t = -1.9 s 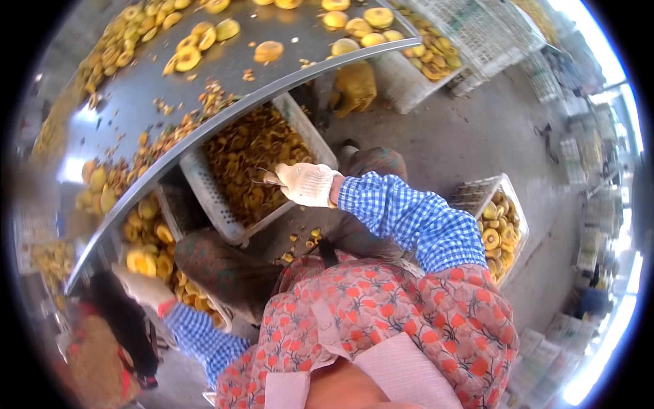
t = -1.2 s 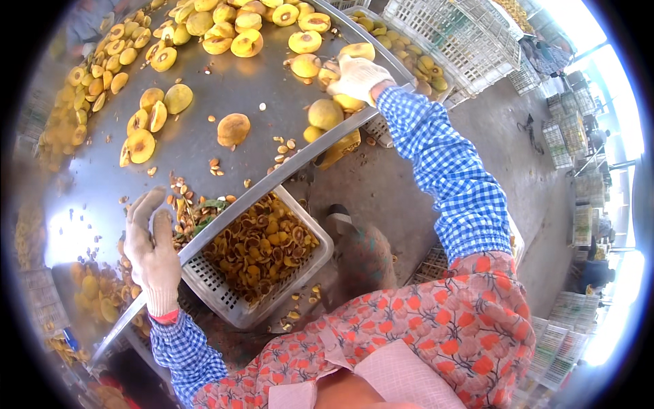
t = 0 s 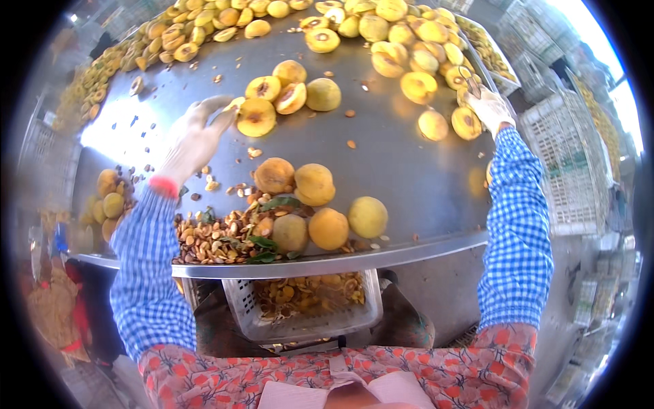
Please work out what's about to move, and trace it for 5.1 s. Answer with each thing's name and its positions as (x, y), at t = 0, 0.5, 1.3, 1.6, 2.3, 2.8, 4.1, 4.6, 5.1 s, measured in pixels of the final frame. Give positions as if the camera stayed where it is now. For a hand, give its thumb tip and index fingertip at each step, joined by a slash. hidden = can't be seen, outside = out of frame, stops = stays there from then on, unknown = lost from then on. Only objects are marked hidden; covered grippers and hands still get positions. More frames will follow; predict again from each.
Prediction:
metal pitting knife: (471, 85) (397, 64) outside outside (328, 28) (343, 6) (396, 1) outside (347, 32)
yellow peach half with pit: (255, 118) (267, 109) hidden hidden hidden hidden hidden hidden hidden
orange peach half: (289, 74) (294, 89) (295, 89) (295, 89) hidden hidden hidden hidden hidden
large orange peach: hidden hidden (393, 6) (385, 16) (385, 16) (385, 16) (385, 16) (385, 16) (376, 59)
left hand: (228, 112)/(227, 102) (295, 40)/(286, 59) (295, 40)/(290, 32) (294, 49)/(289, 34) (287, 49)/(284, 34) (287, 46)/(283, 35) (284, 48)/(280, 35) (287, 50)/(278, 33) (300, 43)/(298, 48)
right hand: (465, 94)/(472, 87) (388, 83)/(393, 82) (401, 2)/(408, 10) outside (326, 26)/(324, 34) (344, 7)/(343, 10) (392, 6)/(399, 8) (362, 2)/outside (350, 39)/(356, 35)

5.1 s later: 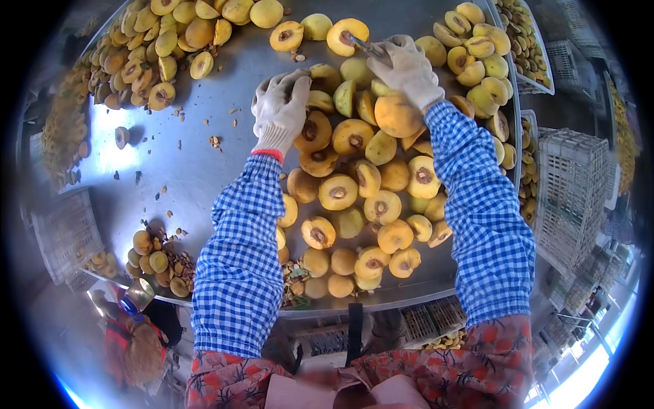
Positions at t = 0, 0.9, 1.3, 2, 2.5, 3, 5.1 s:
metal pitting knife: (366, 47) (496, 30) (493, 25) (488, 16) (447, 50) hidden (447, 183)
left hand: (305, 83)/(302, 76) (345, 32)/(339, 16) (368, 65)/(367, 49) (327, 74)/(324, 52) (318, 59)/(315, 39) (406, 76)/(407, 62) (380, 199)/(388, 167)
right hand: (370, 63)/(377, 47) (484, 32)/(494, 30) (452, 92)/(459, 79) (481, 18)/(486, 19) (444, 47)/(445, 39) (425, 78)/(424, 65) (450, 189)/(452, 178)

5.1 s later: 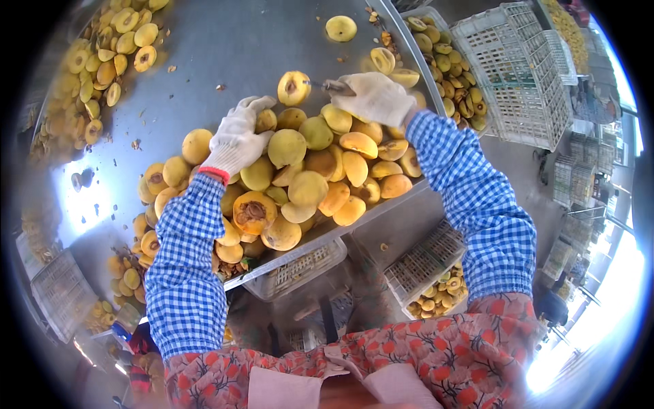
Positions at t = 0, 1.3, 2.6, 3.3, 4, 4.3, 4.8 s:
metal pitting knife: (333, 87) (270, 322) (257, 273) (252, 269) (225, 210) (251, 238) (274, 294)
yellow peach half: hidden (254, 325) (234, 271) (230, 270) (201, 278) (211, 289) (250, 294)
left hand: (268, 130)/(265, 99) (247, 336)/(233, 317) (237, 287)/(218, 250) (227, 281)/(216, 256) (177, 287)/(198, 262) (188, 302)/(197, 274) (246, 297)/(231, 286)
right hand: (334, 88)/(340, 82) (268, 343)/(256, 302) (248, 293)/(234, 271) (244, 291)/(229, 267) (228, 237)/(225, 194) (248, 256)/(253, 232) (274, 308)/(275, 297)

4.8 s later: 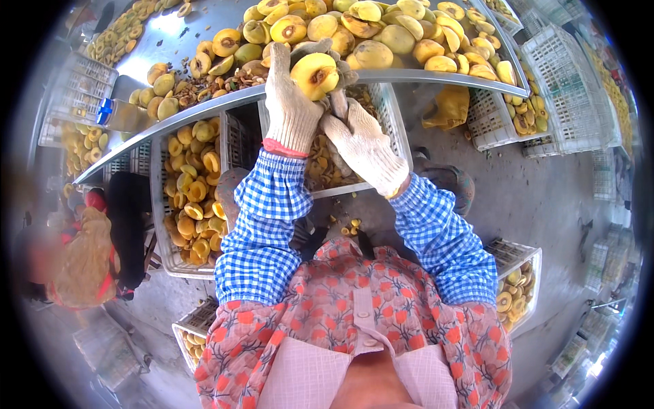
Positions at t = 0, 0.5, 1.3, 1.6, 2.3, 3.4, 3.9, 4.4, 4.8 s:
metal pitting knife: (338, 100) (338, 124) (343, 132) (335, 136) (371, 98) (347, 89) (339, 100) (337, 106) (344, 118)
yellow peach half: (315, 76) (318, 87) (323, 105) (319, 112) hidden hidden hidden hidden hidden
orange-yellow peach half: (289, 30) (289, 30) (289, 30) hidden hidden (323, 75) (318, 77) (322, 82) (286, 100)
left hand: (314, 63)/(306, 47) (276, 55)/(316, 56) (298, 66)/(326, 70) (296, 73)/(316, 82) (321, 43)/(323, 14) (317, 58)/(314, 47) (294, 59)/(307, 57) (317, 60)/(306, 58) (276, 82)/(284, 79)
right hand: (322, 128)/(331, 119) (330, 144)/(331, 167) (342, 147)/(343, 172) (339, 156)/(342, 175) (366, 120)/(372, 128) (340, 109)/(346, 105) (327, 128)/(333, 123) (332, 132)/(339, 133) (346, 149)/(351, 156)

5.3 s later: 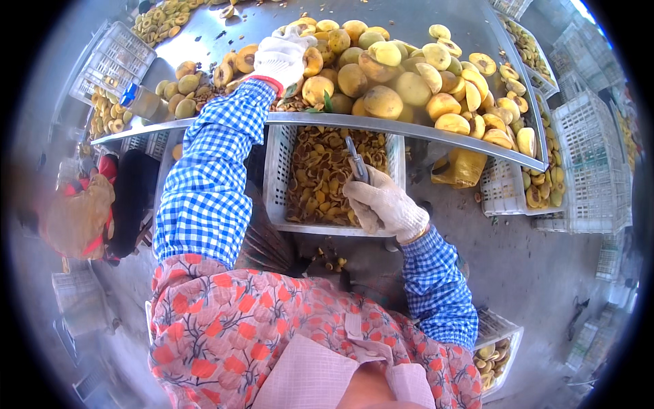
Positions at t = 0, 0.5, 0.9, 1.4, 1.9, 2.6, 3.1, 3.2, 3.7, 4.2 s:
metal pitting knife: (357, 162) (347, 137) (348, 138) (317, 151) (246, 96) (254, 91) (247, 100) (256, 107) (300, 145) (340, 156)
yellow peach half with dark pit: (310, 81) (309, 107) (322, 125) (299, 133) (236, 81) (214, 80) (223, 92) (234, 94) (303, 117) (342, 131)
left hand: (301, 59)/(310, 39) (301, 103)/(305, 85) (290, 108)/(317, 97) (285, 119)/(292, 112) (238, 82)/(223, 66) (225, 74)/(205, 66) (206, 80)/(223, 67) (203, 79)/(232, 66) (276, 78)/(302, 80) (328, 89)/(343, 100)
right hand: (347, 188)/(357, 192) (332, 164)/(340, 158) (330, 157)/(333, 155) (313, 173)/(323, 158) (247, 116)/(258, 102) (259, 97)/(265, 90) (240, 120)/(256, 112) (249, 126)/(261, 116) (283, 171)/(287, 170) (332, 178)/(331, 183)

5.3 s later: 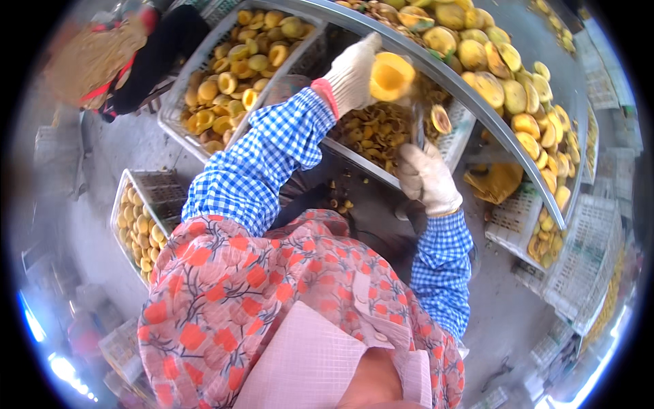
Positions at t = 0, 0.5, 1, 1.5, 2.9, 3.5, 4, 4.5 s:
metal pitting knife: (419, 131) (474, 134) (506, 140) (454, 102) (418, 116) (445, 109) (439, 110) (446, 116)
yellow peach half with red pit: hidden hidden (490, 63) (447, 73) (417, 92) (445, 82) (430, 87) (421, 75)
left hand: (373, 39)/(380, 53) (472, 67)/(470, 39) (495, 46)/(492, 60) (444, 45)/(457, 55) (448, 89)/(426, 87) (446, 47)/(445, 56) (444, 48)/(441, 65) (432, 77)/(436, 66)
right hand: (404, 147)/(406, 150) (452, 144)/(451, 152) (486, 143)/(482, 144) (431, 110)/(428, 109) (409, 130)/(414, 133) (422, 115)/(418, 121) (422, 124)/(427, 134) (430, 123)/(428, 129)

